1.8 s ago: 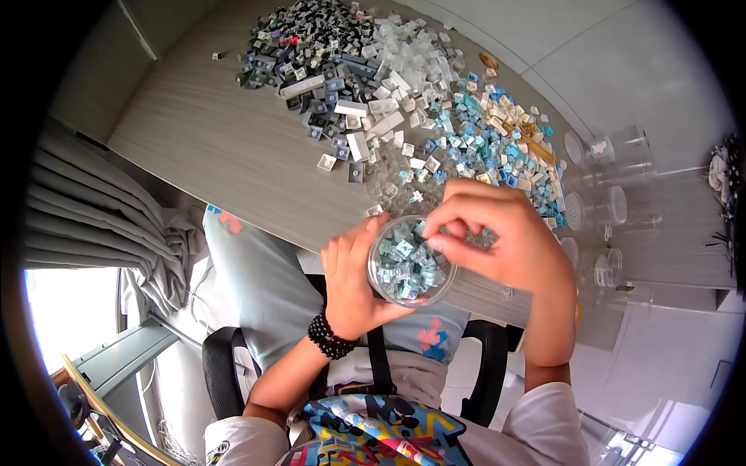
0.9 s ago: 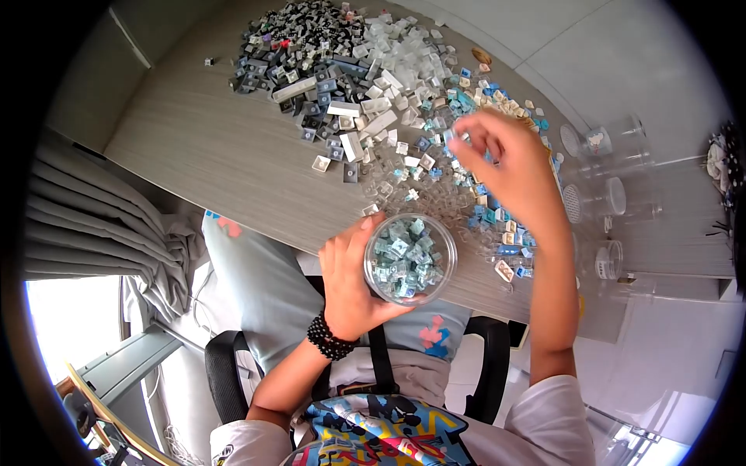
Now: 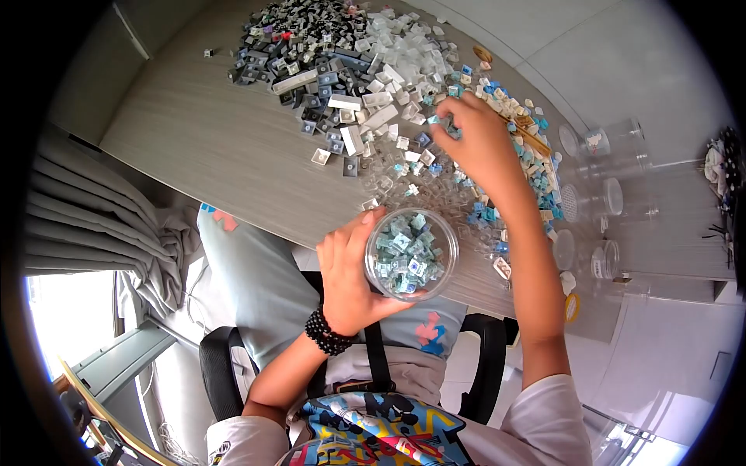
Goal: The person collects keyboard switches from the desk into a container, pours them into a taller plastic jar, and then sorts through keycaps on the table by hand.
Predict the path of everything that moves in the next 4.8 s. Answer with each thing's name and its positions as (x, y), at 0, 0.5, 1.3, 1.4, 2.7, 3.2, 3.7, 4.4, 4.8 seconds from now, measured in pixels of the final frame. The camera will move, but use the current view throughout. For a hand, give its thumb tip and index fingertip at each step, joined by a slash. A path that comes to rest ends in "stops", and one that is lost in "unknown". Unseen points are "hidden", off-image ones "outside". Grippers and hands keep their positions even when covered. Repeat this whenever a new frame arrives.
light blue keyboard switch: (435, 120) (438, 247) hidden hidden hidden hidden hidden hidden hidden
light blue keyboard switch: hidden hidden (442, 185) (437, 231) hidden hidden hidden hidden hidden
right hand: (438, 132)/(446, 121) (470, 202)/(476, 175) (448, 194)/(456, 169) (442, 236)/(449, 208) (475, 165)/(481, 145) (480, 221)/(483, 196) (488, 133)/(491, 121) (489, 141)/(494, 139) (468, 226)/(473, 216)

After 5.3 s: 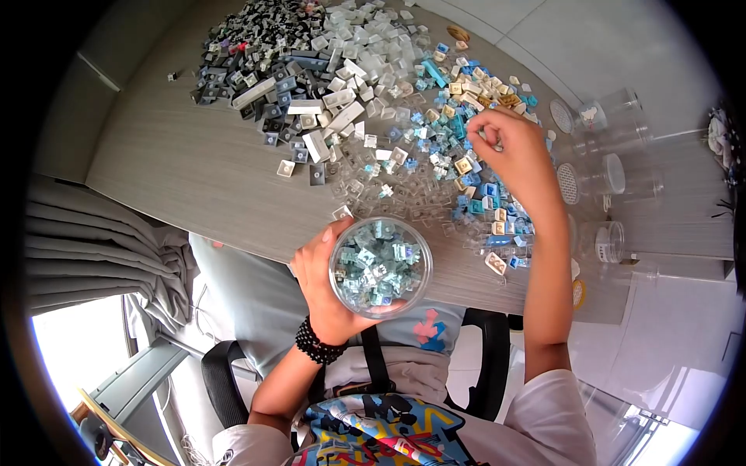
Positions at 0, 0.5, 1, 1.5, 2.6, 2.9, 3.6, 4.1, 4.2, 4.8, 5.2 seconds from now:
light blue keyboard switch: hidden (447, 138) (402, 244) hidden hidden hidden hidden hidden hidden hidden hidden
right hand: (474, 138)/(477, 130) (449, 146)/(454, 137) (420, 250)/(417, 225) (492, 141)/(501, 134) (462, 188)/(470, 171) (430, 254)/(427, 220) (440, 160)/(451, 157) (424, 238)/(429, 229) (436, 216)/(437, 209) (404, 261)/(390, 245) (398, 301)/(381, 286)

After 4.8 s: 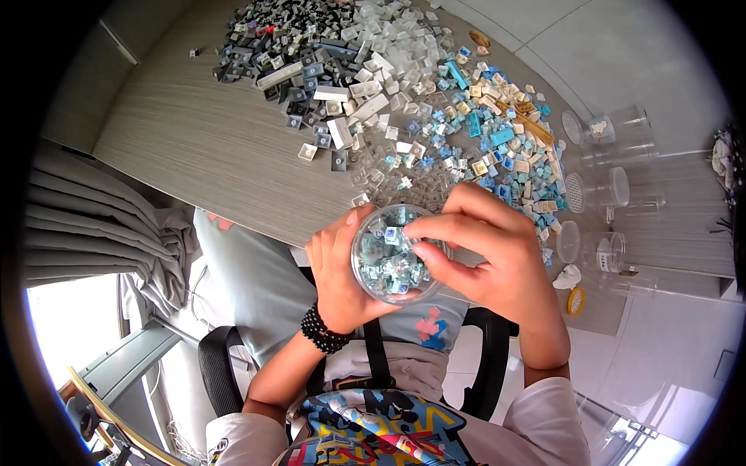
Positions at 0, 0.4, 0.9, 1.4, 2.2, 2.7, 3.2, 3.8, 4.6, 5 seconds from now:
light blue keyboard switch: hidden hidden hidden (456, 129) (460, 169) hidden hidden hidden hidden hidden
right hand: (425, 249)/(416, 231) (419, 288)/(406, 270) (509, 142)/(513, 130) (462, 139)/(465, 123) (459, 187)/(467, 161) (454, 123)/(454, 113) (455, 141)/(457, 121) (454, 135)/(463, 130) (468, 150)/(473, 141) (440, 132)/(435, 118)

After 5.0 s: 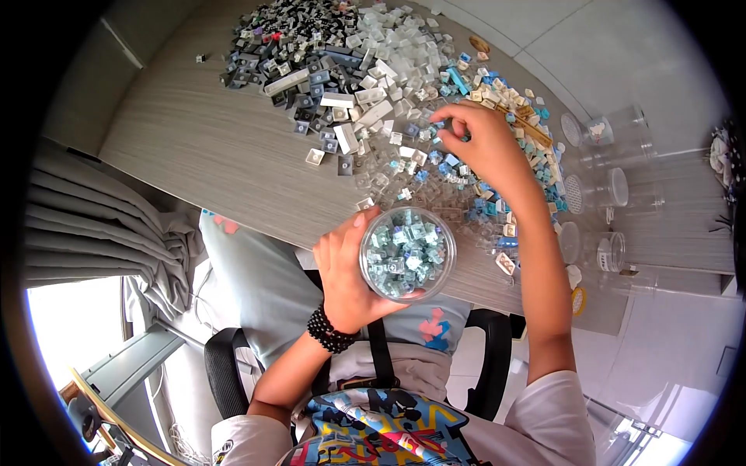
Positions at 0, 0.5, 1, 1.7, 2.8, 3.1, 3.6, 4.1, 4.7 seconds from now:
clear round container of switches: (407, 255) (406, 254) (406, 254) (405, 255) (402, 256) (401, 257) (389, 259) (393, 258) (339, 253)
light blue keyboard switch: hidden hidden hidden hidden (481, 171) (478, 251) (479, 257) hidden hidden
left hand: (423, 291)/(360, 209) (421, 292)/(358, 212) (423, 291)/(360, 209) (424, 291)/(357, 208) (419, 289)/(351, 214) (421, 292)/(352, 212) (409, 296)/(339, 222) (413, 291)/(340, 217) (375, 299)/(329, 242)
right hand: (441, 137)/(437, 123) (429, 145)/(432, 131) (435, 148)/(443, 136) (499, 205)/(510, 185) (480, 179)/(485, 174) (475, 263)/(479, 245) (470, 270)/(483, 250) (434, 287)/(451, 254) (479, 287)/(488, 277)

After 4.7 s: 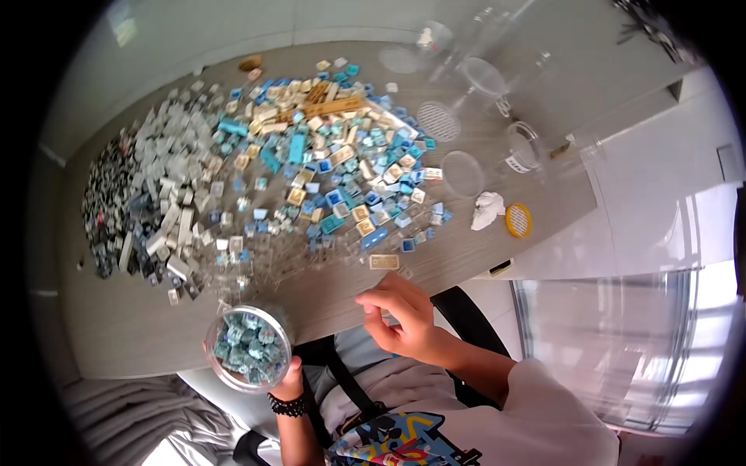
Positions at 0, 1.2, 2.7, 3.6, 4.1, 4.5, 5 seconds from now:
tall clear jar with yellow label: (574, 151) (574, 157) (485, 206) (571, 173) (590, 181) stops
left hand: (303, 364)/(239, 343) (282, 353)/(202, 342) (300, 347)/(208, 333) (297, 348)/(210, 332) (294, 347)/(210, 328) (297, 345)/(210, 331) (303, 349)/(215, 329)
right hand: (368, 308)/(359, 302) (571, 155)/(583, 163) (556, 212)/(440, 157) (564, 167)/(582, 169) (558, 41)/(554, 41) outside outside

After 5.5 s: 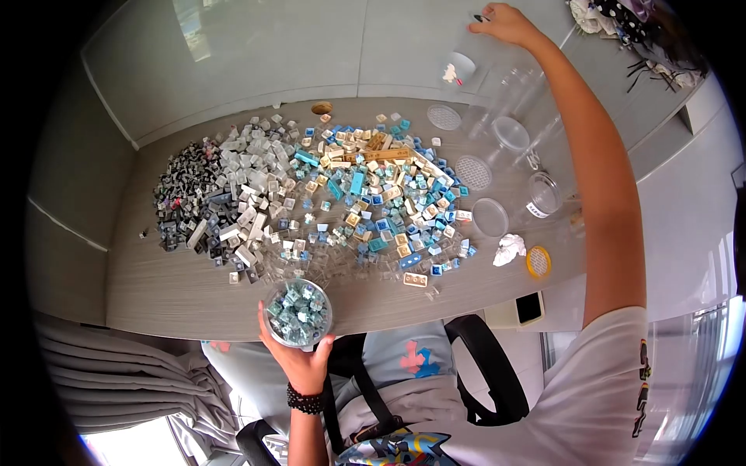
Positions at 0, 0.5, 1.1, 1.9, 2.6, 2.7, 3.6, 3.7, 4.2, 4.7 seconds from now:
clear round container of switches: (298, 312) (298, 312) (298, 312) (298, 312) (298, 312) (298, 312) (304, 308) (307, 310) (349, 329) (367, 333)
tall clear jar with pale label: (466, 58) (474, 97) (465, 368) (405, 424) (233, 414) (212, 401) (247, 373) (242, 371) (277, 366) (288, 360)
jar lid with dark sticker: (483, 19) (563, 47) (534, 393) (512, 369) (575, 259) (575, 255) (564, 262) stops
left hand: (335, 336)/(261, 308) (266, 409)/(238, 396) (503, 385)/(514, 341) (415, 422)/(462, 394) outside/(151, 388) (218, 459)/(147, 378) (266, 367)/(183, 366) (266, 370)/(184, 366) (288, 368)/(227, 345) (311, 363)/(271, 331)
right hand: (472, 30)/(486, 18) (562, 77)/(540, 19) (517, 408)/(532, 362) (499, 380)/(504, 397) (568, 262)/(586, 256) (572, 260)/(594, 256) (298, 351)/(320, 277) (301, 347)/(322, 278) (348, 368)/(359, 293) (390, 367)/(365, 287)

